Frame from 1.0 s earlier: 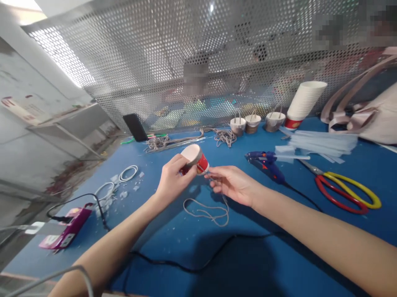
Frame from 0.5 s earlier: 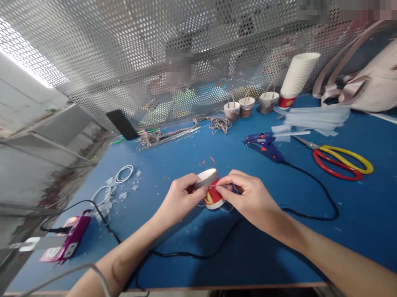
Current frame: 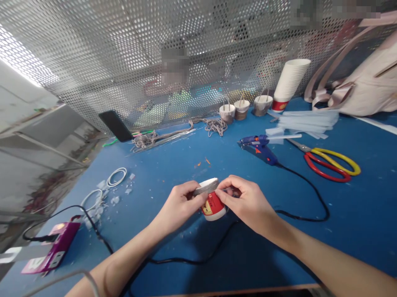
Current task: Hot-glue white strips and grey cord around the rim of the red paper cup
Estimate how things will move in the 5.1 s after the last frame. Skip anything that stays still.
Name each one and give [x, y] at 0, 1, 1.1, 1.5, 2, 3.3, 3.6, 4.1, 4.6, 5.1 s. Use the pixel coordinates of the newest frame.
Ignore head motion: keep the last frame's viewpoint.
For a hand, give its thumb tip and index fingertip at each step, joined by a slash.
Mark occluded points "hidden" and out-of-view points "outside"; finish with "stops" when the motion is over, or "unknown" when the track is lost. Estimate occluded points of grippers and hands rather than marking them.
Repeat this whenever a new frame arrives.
red paper cup: [211, 200] [211, 199] [212, 199] [212, 198] [212, 197] [212, 200] [212, 200] [211, 184] [210, 178] [209, 183]
grey cord: [215, 194] [215, 193] [215, 193] [216, 193] [217, 192] [216, 192] [216, 192] [215, 205] stops
left hand: [213, 195]/[208, 205] [213, 194]/[207, 208] [214, 194]/[207, 208] [213, 195]/[206, 209] [212, 194]/[205, 208] [214, 194]/[205, 207] [214, 195]/[205, 208] [208, 194]/[217, 198] [219, 191]/[225, 190] [214, 192]/[218, 194]
right hand: [227, 194]/[226, 197] [228, 193]/[228, 196] [228, 193]/[228, 196] [229, 192]/[229, 195] [229, 191]/[230, 193] [229, 191]/[231, 195] [228, 192]/[230, 193] [228, 191]/[221, 185] [226, 188]/[222, 185] [227, 189]/[224, 191]

